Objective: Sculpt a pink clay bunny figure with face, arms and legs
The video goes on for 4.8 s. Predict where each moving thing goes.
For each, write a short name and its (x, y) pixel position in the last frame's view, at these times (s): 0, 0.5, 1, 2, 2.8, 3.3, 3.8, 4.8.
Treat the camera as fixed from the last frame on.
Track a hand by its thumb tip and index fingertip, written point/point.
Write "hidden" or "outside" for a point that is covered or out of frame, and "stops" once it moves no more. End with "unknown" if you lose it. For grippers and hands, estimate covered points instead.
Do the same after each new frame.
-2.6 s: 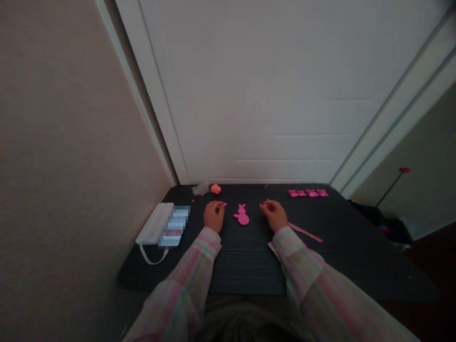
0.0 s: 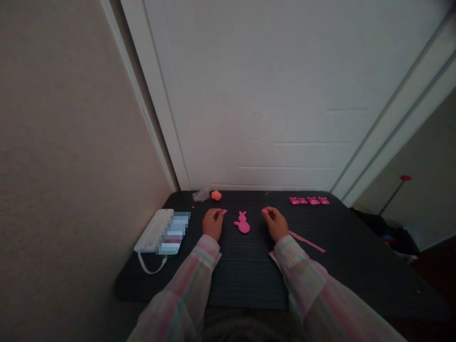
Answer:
small pink clay piece: (265, 210) (264, 212) (263, 213) (248, 224) stops
right hand: (262, 210)/(262, 207) (261, 210)/(262, 207) (262, 210)/(263, 206) (247, 223)/(246, 221) stops

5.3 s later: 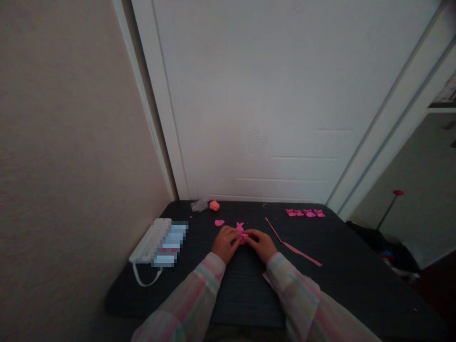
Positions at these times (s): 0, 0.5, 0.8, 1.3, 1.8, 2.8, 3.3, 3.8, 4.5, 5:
small pink clay piece: (244, 235) (251, 231) (253, 228) (254, 227) (253, 228) (255, 228) (255, 228) (255, 223) (256, 220) (251, 241)
left hand: (241, 237)/(244, 235) (234, 233)/(239, 232) (234, 233)/(238, 232) (233, 232)/(237, 231) (233, 232)/(237, 232) (233, 232)/(237, 232) (233, 232)/(237, 232) (232, 231)/(236, 231) (233, 231)/(237, 230) (247, 243)/(250, 239)
right hand: (243, 236)/(242, 233) (250, 230)/(250, 228) (251, 229)/(249, 226) (252, 227)/(251, 224) (253, 226)/(251, 223) (253, 227)/(252, 224) (251, 228)/(250, 224) (253, 222)/(253, 217) (254, 216)/(253, 214) (251, 238)/(252, 240)

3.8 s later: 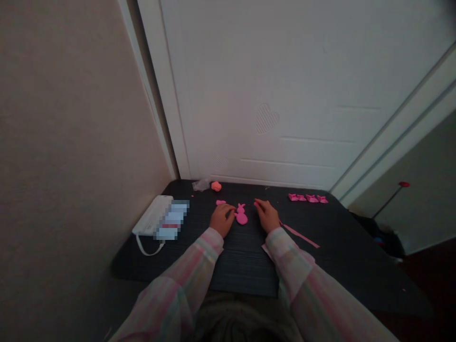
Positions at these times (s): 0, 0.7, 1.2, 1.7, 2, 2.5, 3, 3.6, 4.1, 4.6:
small pink clay piece: (256, 204) (257, 201) (252, 221) (247, 223) stops
left hand: (233, 211)/(238, 211) (234, 211)/(238, 210) (248, 223)/(251, 219) (248, 229)/(248, 223) (246, 226)/(247, 221) (243, 223)/(245, 220) (233, 214)/(235, 218) (196, 194)/(193, 196) stops
right hand: (254, 203)/(254, 199) (256, 198)/(254, 196) (253, 218)/(253, 220) (249, 223)/(249, 221) (249, 223)/(249, 218) (248, 223)/(249, 220) (249, 222)/(249, 222) stops

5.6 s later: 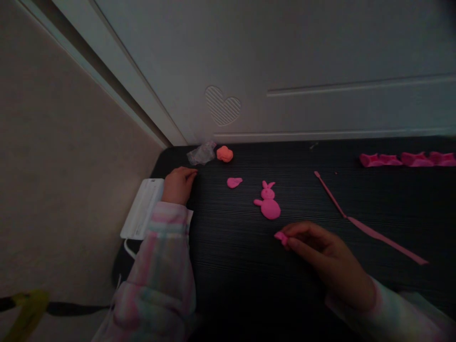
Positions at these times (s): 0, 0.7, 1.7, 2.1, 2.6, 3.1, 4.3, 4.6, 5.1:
left hand: (195, 174)/(197, 172) (192, 166)/(191, 175) (192, 168)/(191, 171) (196, 170)/(193, 173) (198, 173)/(197, 172) (197, 172)/(195, 162) (194, 174)/(195, 165) (193, 175)/(196, 165) (213, 173)/(212, 164)
right hand: (284, 240)/(284, 238) (284, 241)/(284, 238) (284, 241)/(284, 239) (284, 240)/(284, 238) (284, 240)/(284, 239) (284, 241)/(285, 240) (285, 241)/(285, 240) (284, 241)/(284, 238) (286, 236)/(278, 230)

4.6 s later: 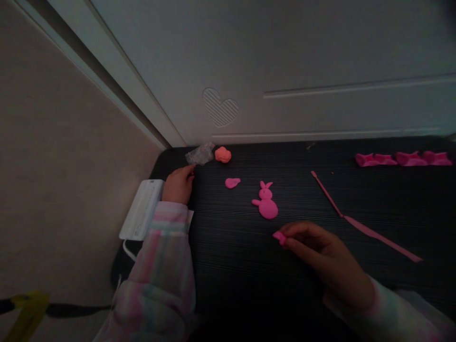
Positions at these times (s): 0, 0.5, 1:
small pink clay piece: (280, 237) (284, 232) (290, 229)
left hand: (192, 176)/(195, 165) (212, 173)/(210, 165) (291, 229)/(292, 225)
right hand: (281, 240)/(282, 237) (284, 236)/(276, 230) (291, 234)/(284, 221)

